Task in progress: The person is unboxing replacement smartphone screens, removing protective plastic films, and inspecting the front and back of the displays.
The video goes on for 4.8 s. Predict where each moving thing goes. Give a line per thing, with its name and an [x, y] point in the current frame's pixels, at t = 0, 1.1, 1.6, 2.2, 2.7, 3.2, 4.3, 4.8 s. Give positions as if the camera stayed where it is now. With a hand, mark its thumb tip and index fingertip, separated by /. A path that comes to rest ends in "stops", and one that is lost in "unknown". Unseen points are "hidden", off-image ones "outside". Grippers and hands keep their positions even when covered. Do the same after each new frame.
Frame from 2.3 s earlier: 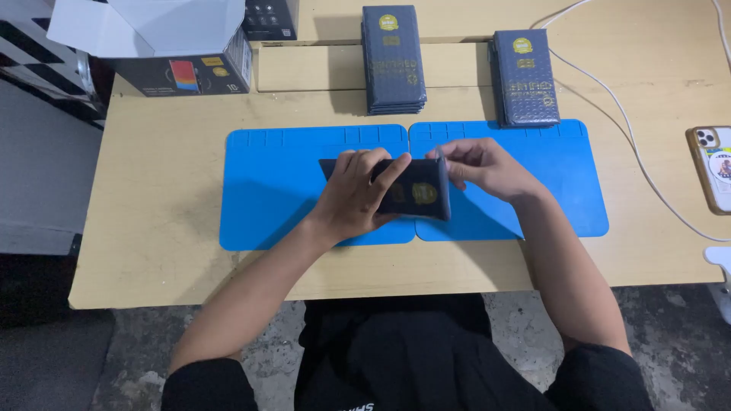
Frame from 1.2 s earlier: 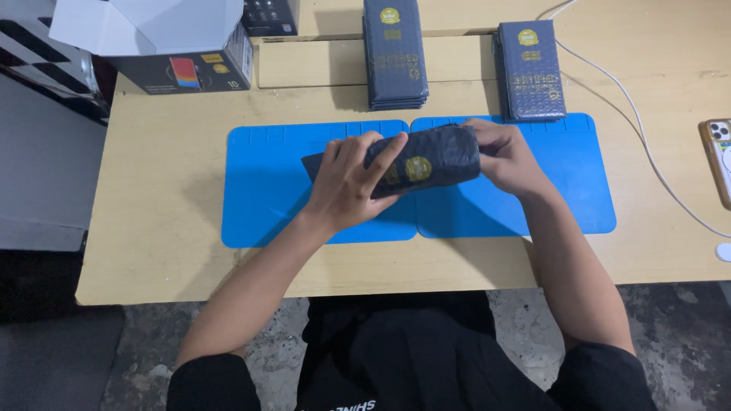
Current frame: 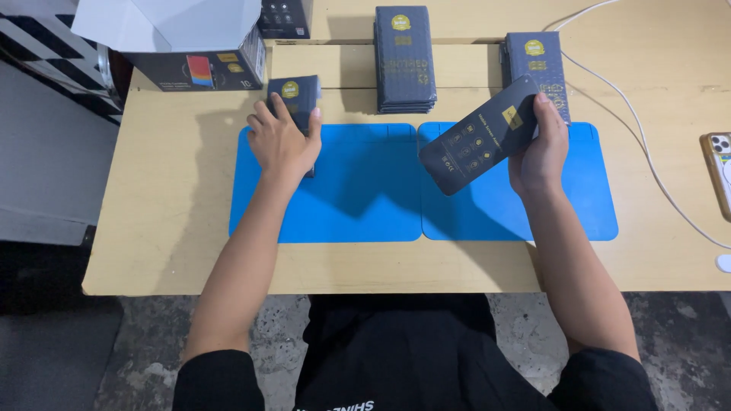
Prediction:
replacement phone screen: [480, 136] [430, 161] [388, 147] [403, 145] [405, 146] [401, 148] [391, 124] [391, 126]
left hand: [316, 110]/[273, 101] [387, 150]/[393, 145] [364, 125]/[358, 139] [366, 141]/[366, 130] [381, 162]/[387, 132] [378, 161]/[381, 147] [370, 176]/[373, 137] [363, 163]/[369, 128]
right hand: [540, 99]/[520, 101] [478, 128]/[465, 137] [445, 175]/[439, 167] [456, 168]/[454, 170] [461, 154]/[465, 162] [434, 182]/[439, 182] [450, 161]/[461, 160] [453, 165]/[465, 164]

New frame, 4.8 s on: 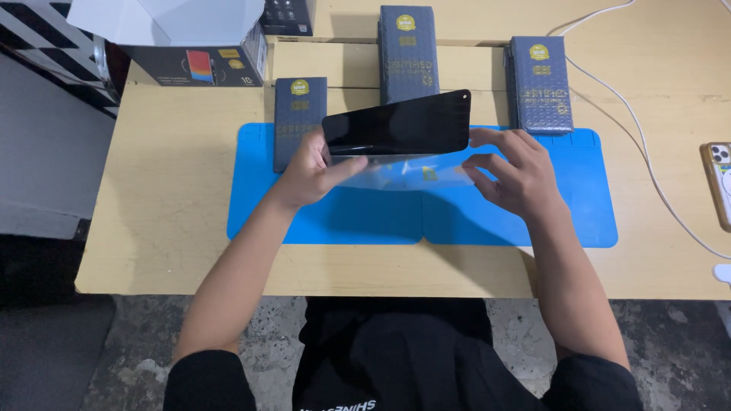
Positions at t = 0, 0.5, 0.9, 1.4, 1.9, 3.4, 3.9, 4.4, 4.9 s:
replacement phone screen: [397, 126] [380, 148] [388, 133] [392, 140] [402, 172] [409, 176] [409, 175] [405, 159] [413, 145]
left hand: [368, 163]/[375, 128] [347, 160]/[353, 132] [358, 168]/[368, 133] [370, 158]/[382, 141] [362, 156]/[381, 158] [363, 161]/[384, 166] [373, 161]/[392, 157] [372, 154]/[388, 148] [369, 148]/[389, 135]
right hand: [458, 167]/[470, 166] [424, 194]/[438, 192] [443, 170]/[459, 171] [456, 165]/[463, 168] [472, 141]/[467, 159] [480, 135]/[473, 153] [481, 140]/[478, 158] [493, 155]/[495, 164] [507, 122]/[508, 130]

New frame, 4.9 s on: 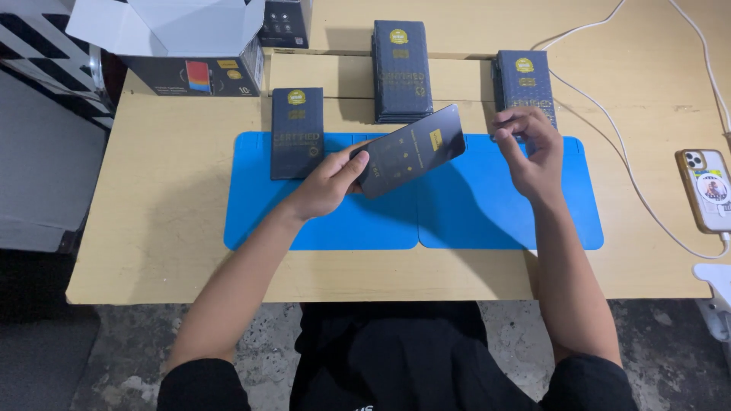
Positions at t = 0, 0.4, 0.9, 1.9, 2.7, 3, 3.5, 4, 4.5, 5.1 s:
replacement phone screen: [409, 151] [413, 148] [409, 137] [435, 184] [411, 153] [416, 156] [422, 184] [368, 143] [372, 142] [390, 149]
left hand: [367, 154]/[385, 142] [377, 156]/[397, 141] [365, 152]/[382, 133] [411, 210]/[430, 200] [413, 185]/[418, 160] [415, 188]/[421, 158] [409, 196]/[416, 179] [366, 159]/[351, 124] [387, 168]/[372, 139] [409, 182]/[393, 145]
right hand: [498, 129]/[499, 137] [400, 210]/[387, 185] [462, 147]/[461, 110] [450, 144]/[442, 141] [424, 166]/[435, 159] [429, 167]/[435, 166] [405, 194]/[414, 199] [395, 213]/[388, 196] [406, 228]/[398, 213] [416, 195]/[413, 187]

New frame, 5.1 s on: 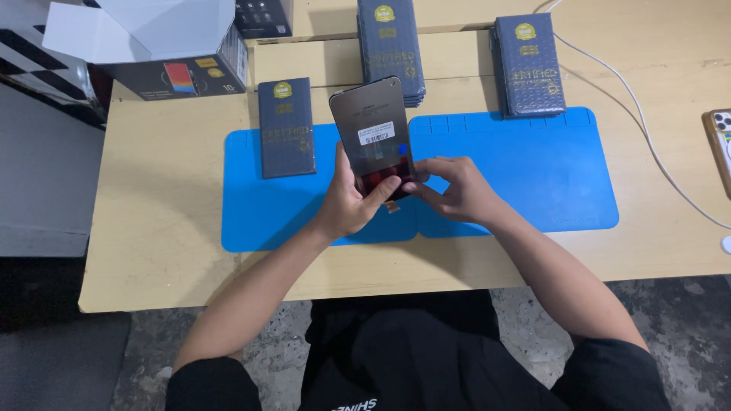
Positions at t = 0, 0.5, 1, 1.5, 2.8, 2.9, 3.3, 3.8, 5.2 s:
replacement phone screen: [376, 140] [406, 108] [404, 108] [403, 110] [480, 67] [481, 65] [420, 93] [396, 112] [402, 137]
left hand: [397, 175]/[376, 138] [409, 185]/[407, 186] [402, 177]/[420, 185] [407, 178]/[408, 201] [414, 197]/[411, 167] [416, 206]/[417, 178] [407, 206]/[411, 187] [395, 190]/[409, 186] [403, 189]/[414, 198]
right hand: [408, 187]/[404, 178] [418, 168]/[411, 158] [419, 157]/[410, 151] [416, 155]/[407, 152] [475, 108]/[466, 105] [478, 105]/[467, 104] [427, 145]/[422, 144] [416, 165]/[410, 162] [417, 176]/[411, 176]

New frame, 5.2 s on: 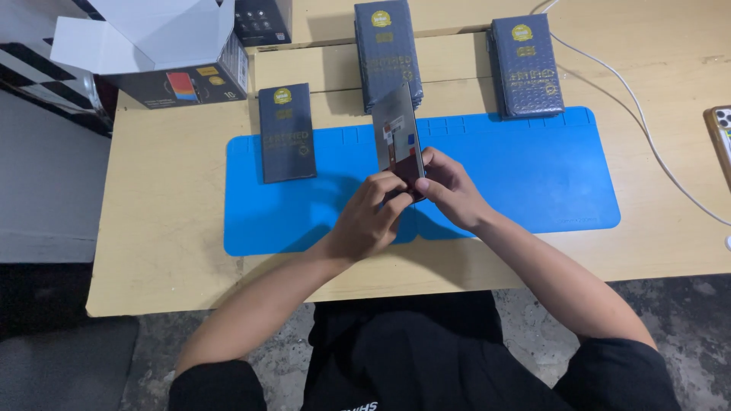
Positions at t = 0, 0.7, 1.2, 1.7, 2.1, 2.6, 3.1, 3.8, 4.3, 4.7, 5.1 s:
replacement phone screen: [399, 140] [392, 140] [368, 169] [383, 158] [385, 137] [407, 161] [429, 189] [415, 169] [405, 189] [411, 214] [388, 172]
left hand: [400, 192]/[411, 200] [398, 179]/[390, 185] [352, 143]/[352, 180] [398, 177]/[386, 181] [372, 167]/[370, 152] [398, 183]/[406, 167] [421, 214]/[432, 185] [404, 195]/[414, 172] [395, 198]/[402, 153] [393, 206]/[406, 162] [362, 201]/[418, 189]
right hand: [414, 179]/[409, 179] [392, 210]/[397, 145] [379, 247]/[370, 167] [390, 216]/[387, 154] [408, 174]/[406, 135] [406, 199]/[418, 125] [448, 151]/[436, 116] [411, 188]/[437, 111] [390, 226]/[379, 208] [395, 223]/[386, 223] [383, 233]/[388, 149]

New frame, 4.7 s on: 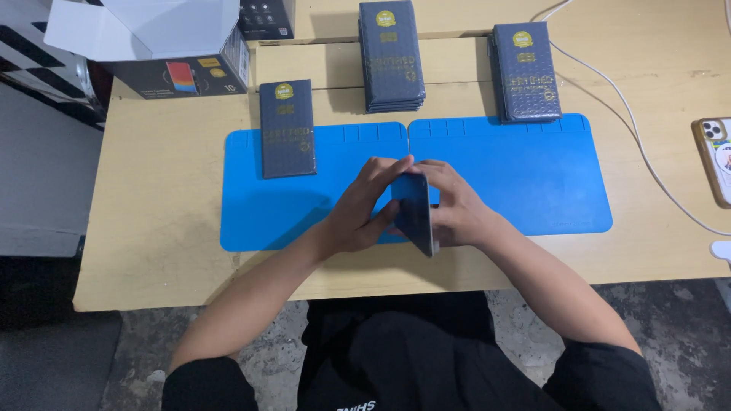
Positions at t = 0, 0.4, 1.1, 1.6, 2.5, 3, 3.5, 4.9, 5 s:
replacement phone screen: [413, 211] [392, 169] [391, 162] [394, 146] [409, 170] [396, 178] [378, 154] [397, 165] [398, 167]
left hand: [396, 203]/[411, 160] [366, 197]/[420, 188] [392, 169]/[402, 156] [410, 201]/[397, 152] [413, 207]/[406, 159] [385, 164]/[387, 146] [361, 147]/[358, 130] [395, 181]/[378, 133] [396, 183]/[381, 136]
right hand: [397, 220]/[389, 219] [384, 230]/[394, 146] [419, 176]/[423, 120] [418, 160]/[420, 150] [406, 176]/[413, 175] [416, 170]/[409, 151] [389, 204]/[406, 127] [403, 174]/[430, 128] [404, 176]/[426, 132]

